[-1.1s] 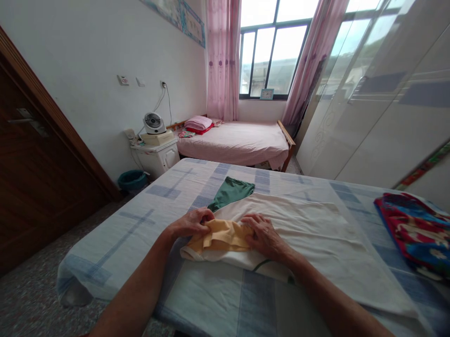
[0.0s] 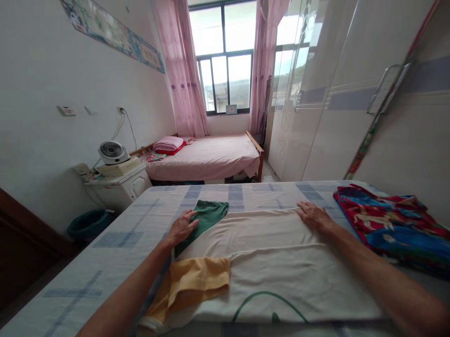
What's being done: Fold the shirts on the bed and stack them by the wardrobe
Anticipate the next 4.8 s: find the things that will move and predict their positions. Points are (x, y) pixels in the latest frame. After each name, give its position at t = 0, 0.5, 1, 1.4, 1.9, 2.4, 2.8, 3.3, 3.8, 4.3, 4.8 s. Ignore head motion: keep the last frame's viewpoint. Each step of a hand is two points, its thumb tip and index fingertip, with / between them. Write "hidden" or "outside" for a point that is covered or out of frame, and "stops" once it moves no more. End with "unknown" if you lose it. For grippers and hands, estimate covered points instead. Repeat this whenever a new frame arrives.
white T-shirt with yellow and green sleeves: (264, 260) (266, 261) (264, 278) (261, 281) (260, 283) (269, 273) (269, 275) (273, 271) (273, 277) (274, 288) (319, 277)
left hand: (199, 220)/(199, 214) (201, 210)/(203, 206) (185, 264)/(193, 256) (182, 261)/(190, 254) (187, 259)/(195, 252) (182, 261)/(184, 247) (176, 246)/(180, 239) (171, 240)/(172, 244) (185, 267)/(176, 282) (203, 256)/(209, 239) (291, 241)/(288, 227)
right hand: (298, 210)/(295, 204) (313, 213)/(308, 212) (341, 254)/(336, 253) (342, 267)/(337, 265) (336, 269)/(326, 263) (231, 285)/(217, 261) (221, 278)/(213, 256) (220, 275)/(218, 249) (221, 276)/(216, 251) (265, 253)/(256, 235) (340, 237)/(315, 243)

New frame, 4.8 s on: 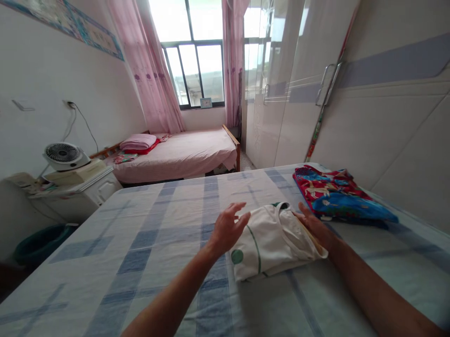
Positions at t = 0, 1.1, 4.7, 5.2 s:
white T-shirt with yellow and green sleeves: (274, 240) (314, 188) stops
left hand: (253, 215)/(252, 205) (259, 254)/(253, 228) (244, 274)/(255, 270) (250, 276)/(258, 272)
right hand: (292, 207)/(276, 216) (292, 217)/(288, 213) (295, 189)/(299, 186) unknown

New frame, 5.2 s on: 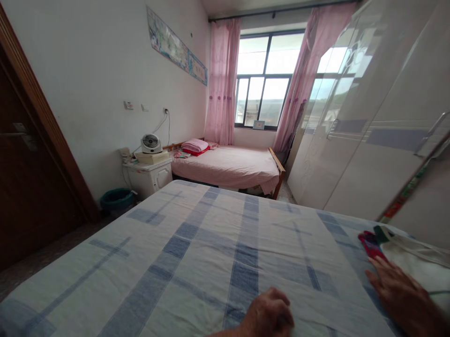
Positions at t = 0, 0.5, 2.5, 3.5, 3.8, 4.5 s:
white T-shirt with yellow and green sleeves: (422, 262) (422, 262) outside (213, 192) (185, 223) (186, 241)
red and blue floral garment: (371, 246) (371, 246) (379, 247) (222, 243) (214, 274) (235, 272)
blue shirt with white lettering: hidden hidden hidden (257, 236) (266, 251) hidden
dark gray printed T-shirt: hidden hidden (441, 291) (278, 209) (287, 219) (304, 237)
left hand: (284, 335)/(296, 336) (205, 233)/(203, 221) (202, 229)/(203, 219) (214, 195)/(204, 198) (181, 196)/(179, 200) (229, 234)/(228, 241)

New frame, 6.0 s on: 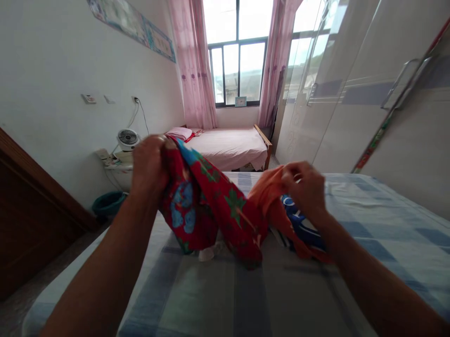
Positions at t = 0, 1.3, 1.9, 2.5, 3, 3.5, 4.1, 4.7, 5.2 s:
white T-shirt with yellow and green sleeves: (207, 253) (210, 231) (226, 209) (240, 222) (249, 221) (237, 207) (237, 190) (224, 189) (236, 177)
red and blue floral garment: (200, 201) hidden (176, 231) stops
orange shirt: (278, 206) (264, 235) (264, 235) (264, 235) (264, 235) (264, 235) (264, 235) (244, 239) (224, 218)
blue shirt with white lettering: (304, 225) (293, 225) (293, 225) (298, 222) (294, 218) (292, 217) (298, 221) (270, 215) (246, 217)
right hand: (285, 175)/(283, 176) (223, 229)/(223, 231) (237, 199)/(232, 198) (313, 225)/(315, 226) (307, 221)/(305, 223) (310, 221)/(306, 223) (313, 214)/(307, 219) (268, 197)/(265, 200) (236, 197)/(229, 195)

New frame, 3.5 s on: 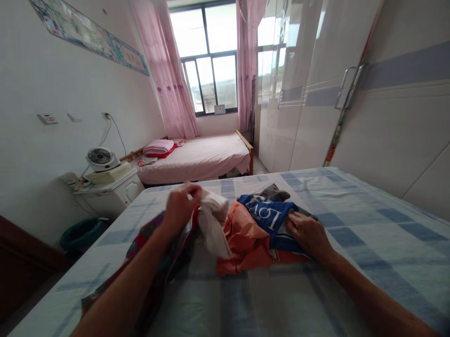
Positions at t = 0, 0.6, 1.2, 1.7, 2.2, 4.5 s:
white T-shirt with yellow and green sleeves: (212, 220) (211, 202) (199, 202) (210, 188) (155, 179) (175, 205)
orange shirt: (244, 240) (244, 240) (223, 252) (201, 234) (140, 219) (154, 237)
blue shirt with white lettering: (271, 219) (276, 223) (244, 224) (219, 231) (161, 214) (173, 241)
dark gray printed T-shirt: (276, 194) (276, 194) (276, 194) (276, 194) (276, 194) (264, 176)
left hand: (198, 194)/(202, 195) (205, 207)/(207, 205) (205, 209)/(204, 206) (200, 195)/(201, 191) (149, 197)/(146, 188) (166, 176)/(164, 173)
right hand: (289, 220)/(287, 223) (290, 214)/(286, 219) (245, 203)/(244, 207) (213, 208)/(207, 207) unknown

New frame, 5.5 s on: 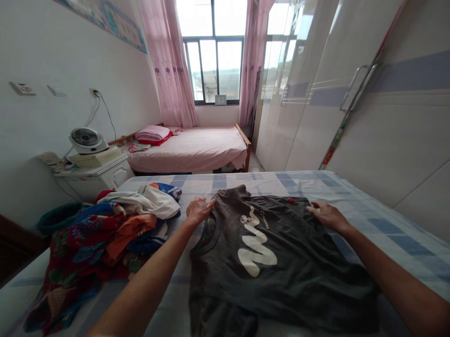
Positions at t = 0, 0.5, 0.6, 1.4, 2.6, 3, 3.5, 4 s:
dark gray printed T-shirt: (274, 262) (273, 257) (273, 257) (252, 159) (249, 216) (257, 235) (249, 217) (251, 230)
left hand: (215, 201)/(210, 206) (199, 201)/(196, 203) (199, 203)/(196, 204) (183, 118)/(187, 115) (178, 262)/(184, 256) (176, 287)/(186, 284) (194, 229)/(189, 218) (181, 240)/(187, 227)
right hand: (307, 206)/(308, 206) (308, 201)/(308, 201) (305, 202)/(305, 201) (335, 118)/(332, 122) unknown

